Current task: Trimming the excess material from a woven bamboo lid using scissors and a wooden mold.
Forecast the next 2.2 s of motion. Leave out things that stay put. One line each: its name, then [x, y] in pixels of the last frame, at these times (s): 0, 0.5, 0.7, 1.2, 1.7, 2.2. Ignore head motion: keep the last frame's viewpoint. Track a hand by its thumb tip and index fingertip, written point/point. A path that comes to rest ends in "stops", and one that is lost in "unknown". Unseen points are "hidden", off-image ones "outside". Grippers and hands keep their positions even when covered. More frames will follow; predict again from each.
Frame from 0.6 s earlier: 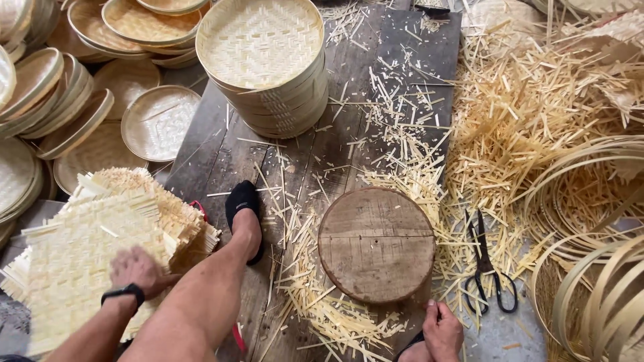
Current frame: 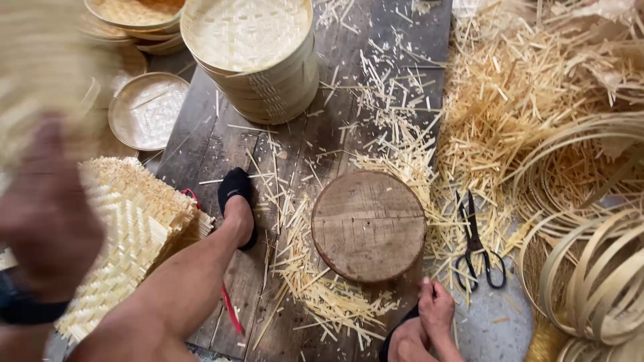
square woven bamboo mat: [45, 75] [367, 228] [370, 231] [374, 222] [372, 217] [399, 237]
left hand: [216, 233]/[233, 198] [350, 291]/[355, 263] [318, 223]/[297, 208] [333, 229]/[326, 231] [323, 221]/[312, 219] [369, 273]/[372, 266]
right hand: [427, 280]/[422, 284] [423, 259]/[420, 260] [419, 261]/[425, 260] [367, 257]/[372, 231] [369, 259]/[373, 228] [372, 267]/[375, 238]

